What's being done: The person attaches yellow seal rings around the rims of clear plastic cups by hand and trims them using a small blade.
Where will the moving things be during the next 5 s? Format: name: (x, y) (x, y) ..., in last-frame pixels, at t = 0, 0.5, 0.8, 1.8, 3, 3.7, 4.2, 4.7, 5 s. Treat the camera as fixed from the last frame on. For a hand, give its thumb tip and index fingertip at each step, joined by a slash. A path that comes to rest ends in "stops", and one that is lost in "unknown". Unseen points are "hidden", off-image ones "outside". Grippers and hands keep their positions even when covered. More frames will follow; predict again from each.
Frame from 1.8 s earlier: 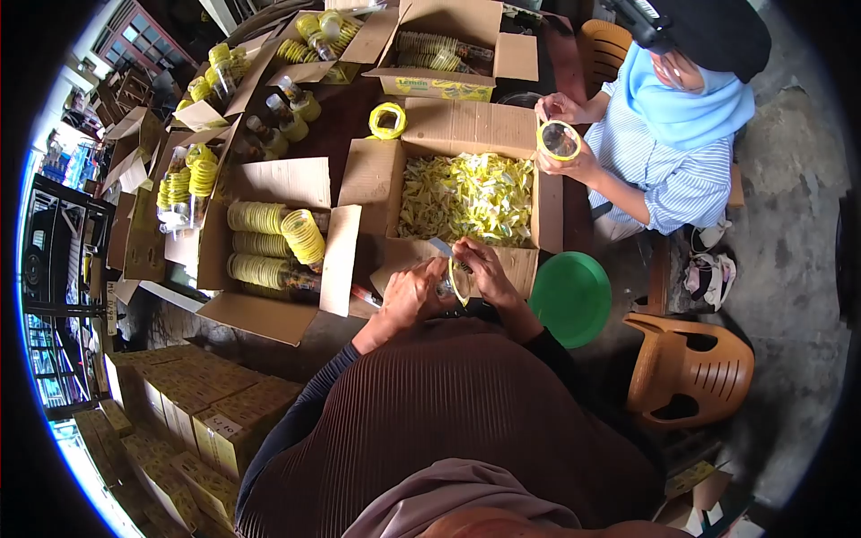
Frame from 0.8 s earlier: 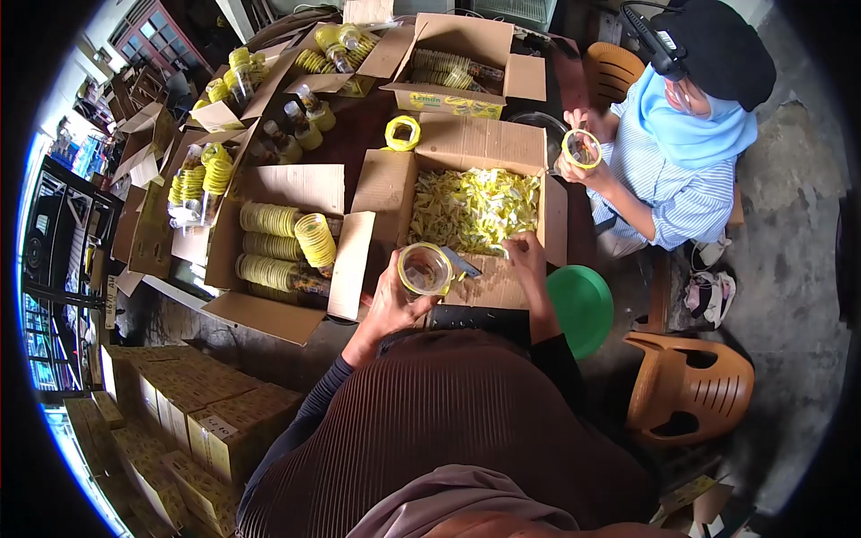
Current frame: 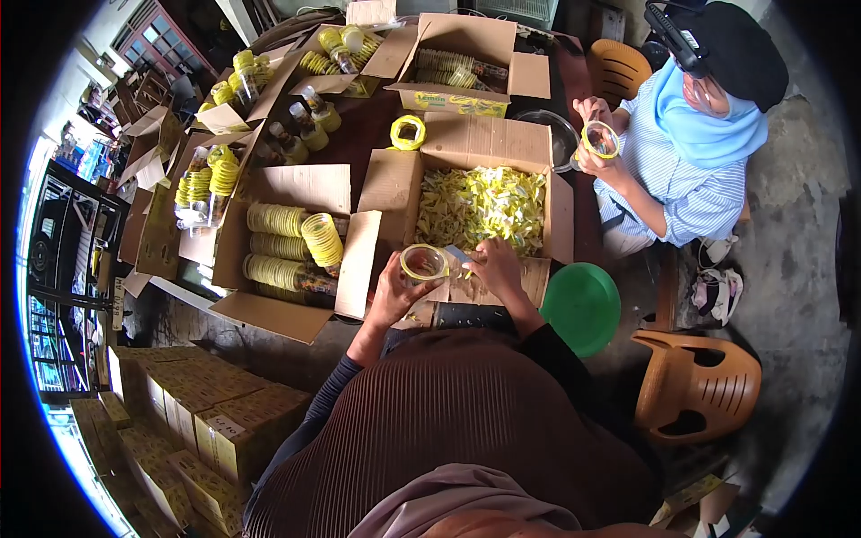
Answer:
clear plastic cup with yellow rim: (422, 264) (418, 246) (437, 241) (453, 240) (452, 252) (455, 245) (469, 261) (457, 245) (457, 242)
small gray blade: (459, 256) (469, 237) (488, 244) hidden hidden (470, 249) (471, 258) (472, 265) (476, 263)
left hand: (438, 281)/(419, 248) (420, 261)/(421, 248) (442, 247)/(438, 240) (461, 248)/(458, 243) (453, 261)/(452, 253) (456, 246)/(457, 239) (473, 264)/(473, 258) (454, 249)/(457, 238) (454, 256)/(461, 246)
right hand: (468, 260)/(479, 250) (475, 242)/(479, 239) (481, 241)/(484, 233) (484, 240)/(489, 231) (493, 241)/(495, 236) (482, 255)/(484, 249) (487, 240)/(489, 236) (485, 263)/(485, 259) (487, 241)/(486, 243)

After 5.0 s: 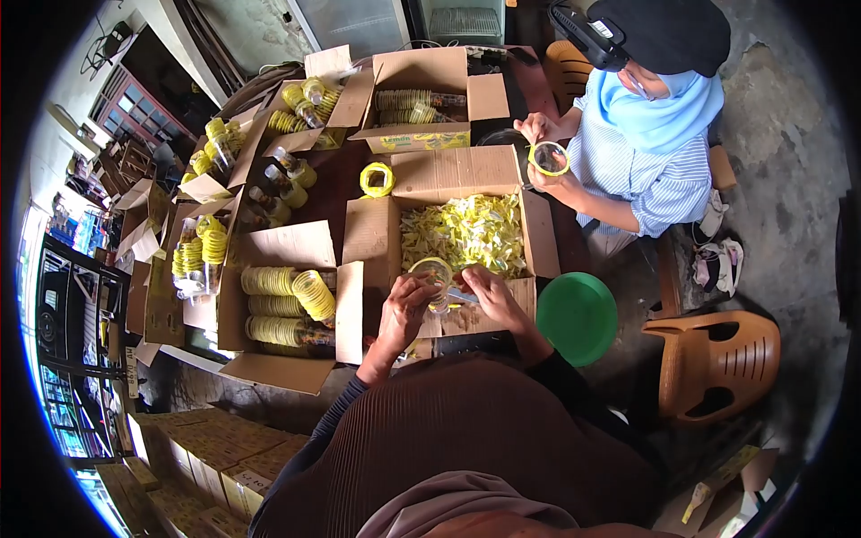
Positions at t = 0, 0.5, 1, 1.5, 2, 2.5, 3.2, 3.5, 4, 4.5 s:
clear plastic cup with yellow rim: (432, 281) (423, 280) (407, 274) (359, 273) (278, 269) (289, 267) (308, 288) stops
left hand: (431, 294)/(437, 284) (412, 296)/(419, 287) (398, 294)/(404, 287) (350, 292)/(343, 288) (280, 283)/(279, 277) (288, 277)/(287, 272) (314, 293)/(303, 286) (310, 295)/(297, 281) (335, 311)/(321, 297) (374, 214)/(364, 196)
right hand: (464, 273)/(464, 275) (500, 252)/(493, 263) (525, 276)/(520, 263) (481, 266)/(491, 228) (507, 254)/(501, 241) (512, 265)/(510, 257) (510, 264)/(509, 257) (509, 267)/(512, 256) (504, 273)/(506, 256) (502, 280)/(501, 269)

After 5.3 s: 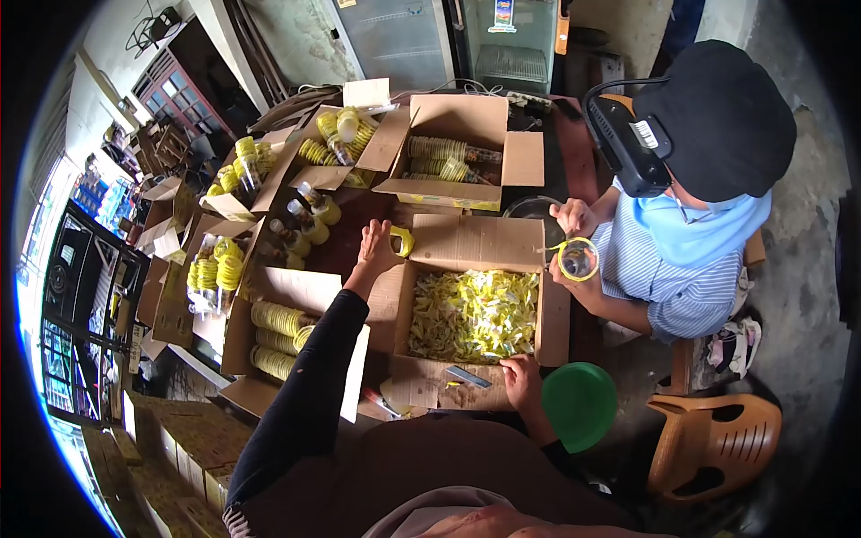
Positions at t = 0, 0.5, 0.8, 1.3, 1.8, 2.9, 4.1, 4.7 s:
clear plastic cup with yellow rim: (397, 242) (379, 235) (395, 302) (402, 380) (405, 374) (410, 367) (434, 391) (431, 391)
small gray blade: (468, 377) (468, 377) (468, 377) (468, 363) (444, 382) (465, 368) hidden hidden
left hand: (400, 256)/(389, 222) (388, 244)/(371, 208) (393, 308)/(382, 265) (410, 401)/(397, 350) (413, 385)/(400, 358) (417, 380)/(404, 348) (442, 405)/(438, 373) (440, 403)/(436, 374)
right hand: (505, 365)/(504, 360) (505, 366)/(504, 358) (482, 375)/(482, 362) (477, 366)/(481, 351) (458, 386)/(458, 381) (478, 376)/(477, 370) (447, 384)/(450, 380) (453, 380)/(460, 383)

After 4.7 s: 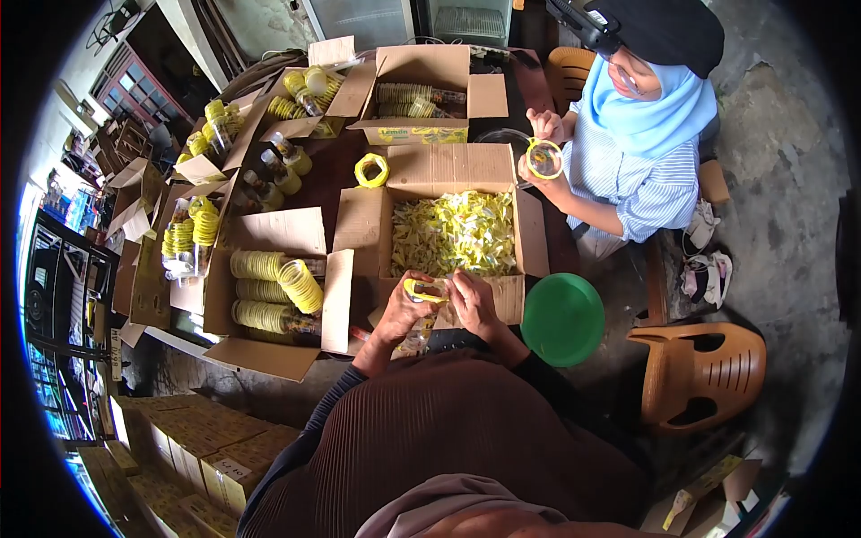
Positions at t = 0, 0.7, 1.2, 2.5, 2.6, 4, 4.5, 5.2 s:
clear plastic cup with yellow rim: (425, 296) (430, 288) (435, 291) (301, 438) (296, 435) (330, 319) (370, 326) (401, 310)
left hand: (437, 304)/(428, 279) (446, 300)/(431, 267) (437, 278)/(437, 262) (294, 420)/(290, 422) (288, 418)/(286, 420) (351, 325)/(304, 294) (384, 337)/(351, 294) (404, 324)/(392, 280)
right hand: (446, 282)/(453, 284) (456, 270)/(462, 276) (449, 271)/(456, 270) (451, 286)/(456, 294) (452, 286)/(457, 294) (461, 265)/(465, 244) (442, 294)/(441, 285) (412, 292)/(421, 284)

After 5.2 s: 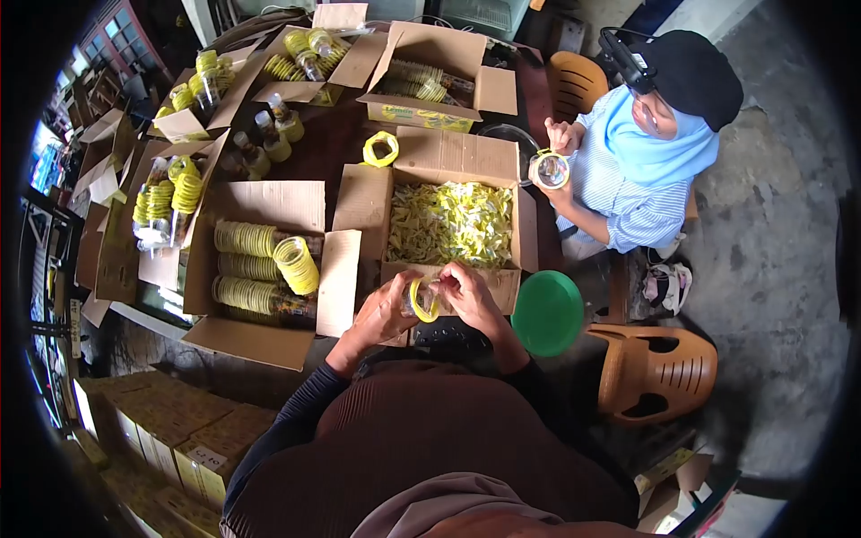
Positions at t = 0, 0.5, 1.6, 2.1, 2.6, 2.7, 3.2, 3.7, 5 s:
clear plastic cup with yellow rim: (421, 300) (417, 284) (437, 257) (425, 278) (426, 265) (427, 261) (448, 269) (450, 266) (431, 256)
left hand: (423, 314)/(416, 270) (425, 303)/(417, 257) (437, 271)/(445, 245) (423, 288)/(427, 283) (419, 272)/(424, 262) (426, 270)/(428, 260) (437, 250)/(431, 227) (446, 247)/(438, 242) (421, 254)/(416, 233)
right hand: (434, 283)/(442, 276) (427, 269)/(438, 271) (456, 231)/(461, 243) (509, 229)/(511, 240) (459, 237)/(461, 223) (455, 242)/(455, 233) (464, 253)/(464, 249) (463, 250)/(467, 247) (470, 235)/(468, 225)

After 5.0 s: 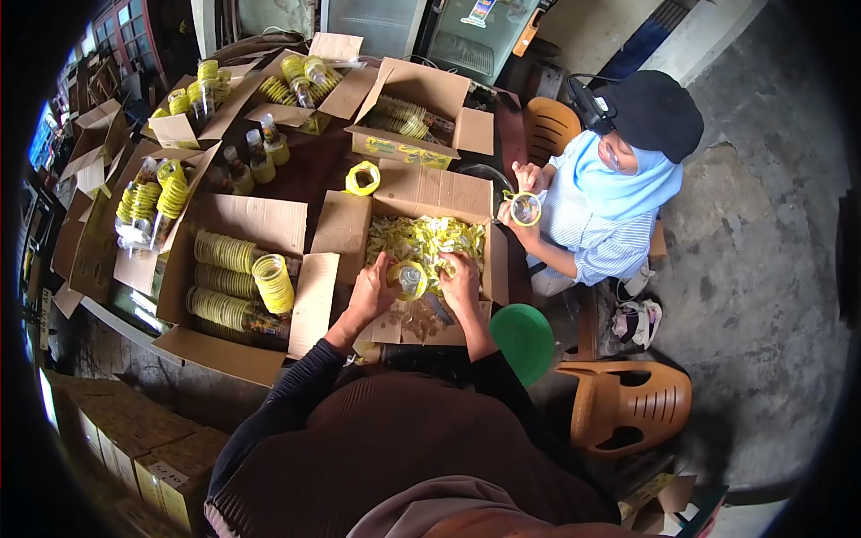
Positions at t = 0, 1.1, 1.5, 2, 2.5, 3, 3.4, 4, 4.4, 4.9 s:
clear plastic cup with yellow rim: (406, 281) (429, 304) (422, 306) (417, 321) (410, 336) (423, 329) (426, 320) (431, 325) (415, 312) (410, 317)
left hand: (397, 279)/(393, 259) (425, 323)/(423, 275) (416, 325)/(425, 285) (421, 344)/(419, 309) (402, 356)/(416, 325) (419, 342)/(415, 317) (420, 337)/(419, 304) (428, 336)/(431, 317) (417, 336)/(410, 292) (405, 336)/(408, 294)
right hand: (444, 264)/(443, 254) (435, 295)/(441, 277) (432, 293)/(440, 286) (424, 313)/(434, 303) (421, 323)/(423, 326) (435, 302)/(431, 312) (445, 285)/(438, 297) (462, 278)/(451, 290) (444, 280)/(449, 278) (437, 241)/(439, 232)

